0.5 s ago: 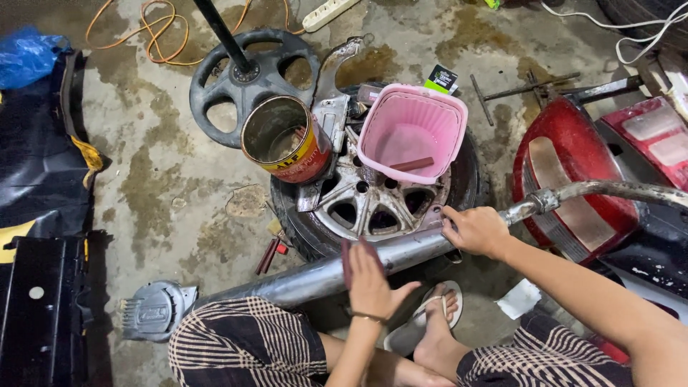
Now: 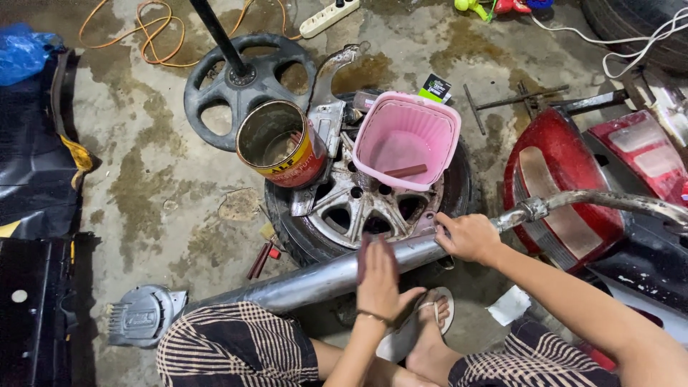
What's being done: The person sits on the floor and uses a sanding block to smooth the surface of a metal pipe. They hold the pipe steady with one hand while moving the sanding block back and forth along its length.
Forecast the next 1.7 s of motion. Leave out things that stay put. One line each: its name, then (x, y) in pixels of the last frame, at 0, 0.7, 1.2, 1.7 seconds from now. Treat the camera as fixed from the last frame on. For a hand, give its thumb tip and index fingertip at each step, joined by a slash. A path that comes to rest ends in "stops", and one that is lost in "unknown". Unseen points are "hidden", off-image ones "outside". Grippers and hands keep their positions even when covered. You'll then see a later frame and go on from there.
dark red sanding pad: (372, 252) (379, 243) (344, 260) (377, 245)
left hand: (428, 291)/(388, 247) (433, 285)/(392, 236) (405, 293)/(359, 260) (428, 283)/(392, 239)

